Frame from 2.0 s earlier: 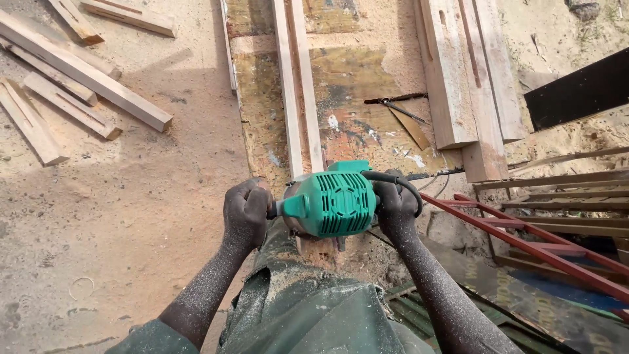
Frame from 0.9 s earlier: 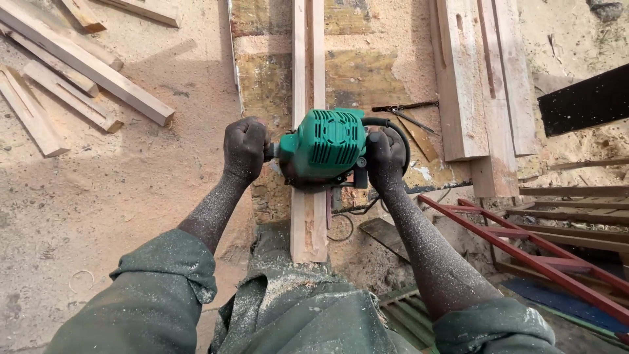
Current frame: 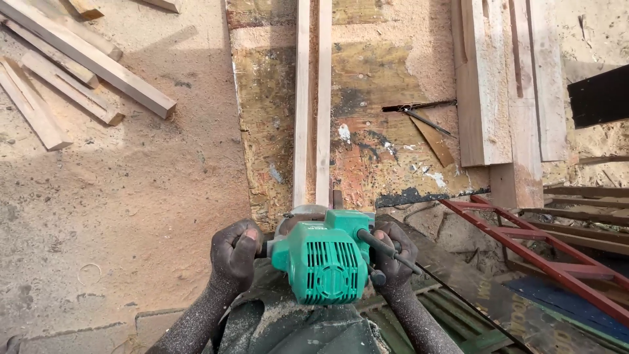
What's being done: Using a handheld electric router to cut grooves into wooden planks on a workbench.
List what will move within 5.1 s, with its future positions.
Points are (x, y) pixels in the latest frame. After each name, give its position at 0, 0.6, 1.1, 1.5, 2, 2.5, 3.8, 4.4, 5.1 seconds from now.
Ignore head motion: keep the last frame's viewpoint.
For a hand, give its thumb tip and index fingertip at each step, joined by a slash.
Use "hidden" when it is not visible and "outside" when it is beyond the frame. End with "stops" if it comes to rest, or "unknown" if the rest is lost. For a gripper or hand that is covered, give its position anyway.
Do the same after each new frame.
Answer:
green electric router: (322, 258) (326, 179) (321, 189) (324, 245) (324, 297) (319, 210) (322, 246) (321, 178) (319, 293)
left hand: (251, 225)/(255, 247) (252, 156)/(255, 179) (247, 158)/(252, 182) (247, 215)/(252, 236) (247, 283)/(252, 305) (251, 195)/(258, 214) (250, 231)/(255, 250) (251, 156)/(257, 176) (247, 257)/(254, 280)
right hand: (379, 232)/(370, 235) (381, 165)/(374, 174) (383, 167)/(379, 183) (390, 224)/(386, 242) (385, 272)/(381, 282) (376, 192)/(374, 198) (382, 226)/(379, 230) (384, 160)/(381, 179) (378, 267)/(372, 283)

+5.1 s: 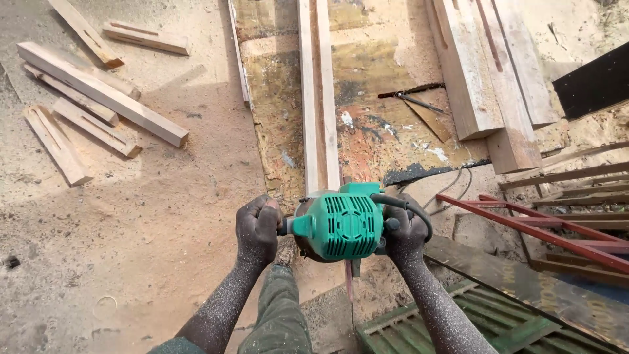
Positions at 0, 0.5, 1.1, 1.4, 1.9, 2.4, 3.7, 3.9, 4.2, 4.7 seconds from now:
green electric router: (339, 226) (327, 99) outside outside outside (328, 48) (370, 55) (396, 80) (419, 103) (422, 119)
left hand: (272, 197)/(278, 220) (267, 76)/(273, 94) outside outside outside (263, 4)/(259, 19) (289, 24)/(293, 40) (284, 89)/(282, 100) (302, 99)/(282, 103) (340, 68)/(300, 59)
right hand: (390, 198)/(387, 216) (379, 76)/(375, 99) outside outside outside (376, 52)/(372, 56) (417, 59)/(419, 60) (439, 82)/(443, 83) (459, 110)/(466, 116) (454, 121)/(461, 126)

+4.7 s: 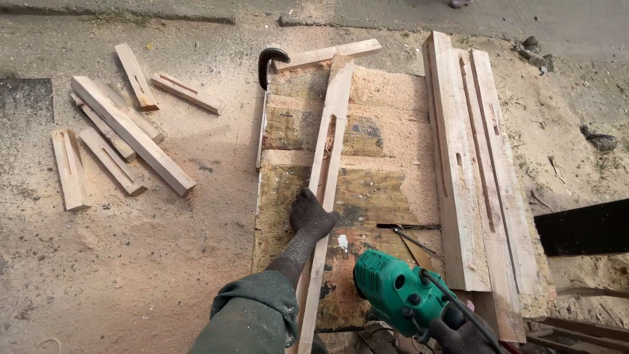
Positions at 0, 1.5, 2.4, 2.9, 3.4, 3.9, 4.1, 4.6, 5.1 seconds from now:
green electric router: (401, 295) hidden hidden hidden (386, 278) (379, 272) (380, 273) (391, 281) (392, 291)
long grooved wooden plank: (322, 192) hidden hidden hidden (61, 257) stops
long grooved wooden plank with side mortise: (454, 159) (454, 159) (426, 141) (316, 136) (290, 179) (286, 184) (291, 194) (303, 189) (304, 194)
left hand: (338, 211)/(305, 192) (454, 192)/(440, 196) (461, 138)/(443, 129) (308, 173)/(294, 149) (236, 245)/(218, 232) (239, 270)/(230, 283) (253, 282)/(247, 288) (283, 275)/(265, 268) (320, 250)/(289, 206)

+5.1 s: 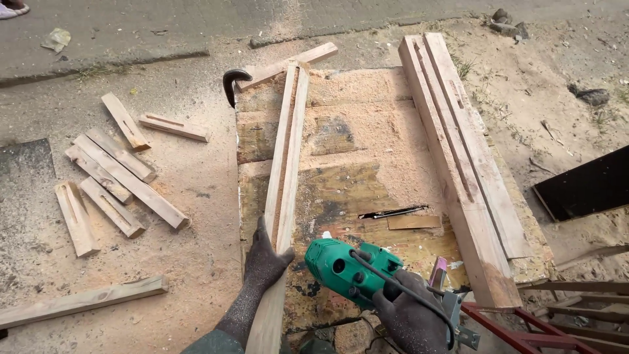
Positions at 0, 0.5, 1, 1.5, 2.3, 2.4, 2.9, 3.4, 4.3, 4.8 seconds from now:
green electric router: (359, 275) (365, 265) (332, 275) (275, 221) (269, 215) (266, 215) (274, 259) (273, 273) (275, 126) (276, 83)
long grooved wooden plank with side mortise: (281, 202) (288, 209) (295, 205) (298, 210) stops
left hand: (293, 249)/(259, 214) (300, 281)/(260, 253) (268, 249)/(276, 238) (197, 205)/(216, 214) (212, 191)/(222, 207) (211, 192)/(219, 210) (210, 234)/(217, 252) (211, 251)/(219, 271) (230, 110)/(236, 121) (232, 68)/(240, 80)
right hand: (375, 291)/(392, 290) (382, 275)/(392, 261) (370, 287)/(369, 252) (320, 207)/(324, 207) (305, 199)/(310, 213) (303, 202)/(305, 215) (319, 233)/(321, 251) (322, 252)/(325, 271) (306, 112)/(309, 126) (303, 74)/(307, 86)

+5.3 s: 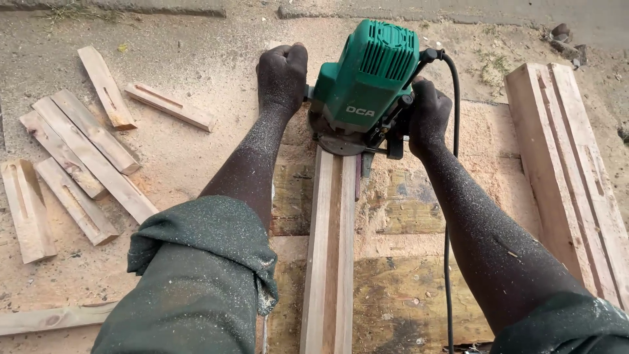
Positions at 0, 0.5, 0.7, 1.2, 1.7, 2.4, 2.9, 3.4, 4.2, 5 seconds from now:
green electric router: (366, 87) (364, 67) (363, 63) (361, 60) (361, 89) outside outside (358, 203) (364, 92) (365, 76)
left hand: (297, 44)/(293, 73) (300, 29)/(296, 55) (297, 25)/(293, 50) (296, 23)/(297, 48) (284, 51)/(284, 75) (244, 313)/(238, 348) (243, 348)/outside (272, 165)/(280, 188) (296, 52)/(290, 80) (300, 39)/(295, 63)
right hand: (418, 79)/(418, 103) (411, 67)/(404, 79) (409, 66)/(404, 74) (403, 59)/(396, 66) (414, 86)/(410, 100) (443, 338)/outside outside/(404, 353) (424, 197)/(419, 211) (416, 91)/(416, 112) (412, 77)/(408, 93)

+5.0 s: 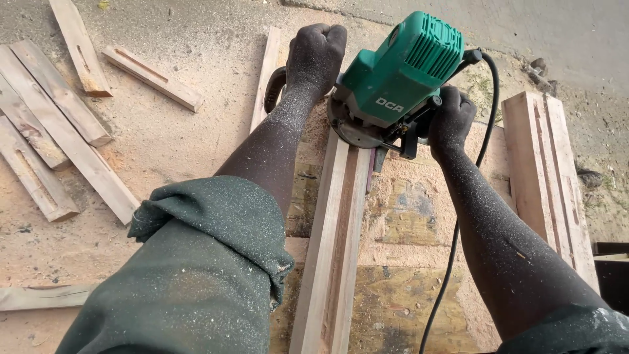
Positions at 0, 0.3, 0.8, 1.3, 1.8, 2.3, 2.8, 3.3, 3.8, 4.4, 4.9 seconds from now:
green electric router: (398, 81) (383, 179) outside outside outside outside (382, 292) (387, 201) outside outside outside
left hand: (338, 30)/(328, 55) (316, 122)/(312, 148) outside outside outside outside (296, 248)/(284, 276) (305, 149)/(304, 140) outside outside outside
right hand: (443, 90)/(436, 105) (439, 180)/(428, 190) outside outside outside outside (449, 289)/(459, 316) (451, 199)/(445, 221) outside outside outside

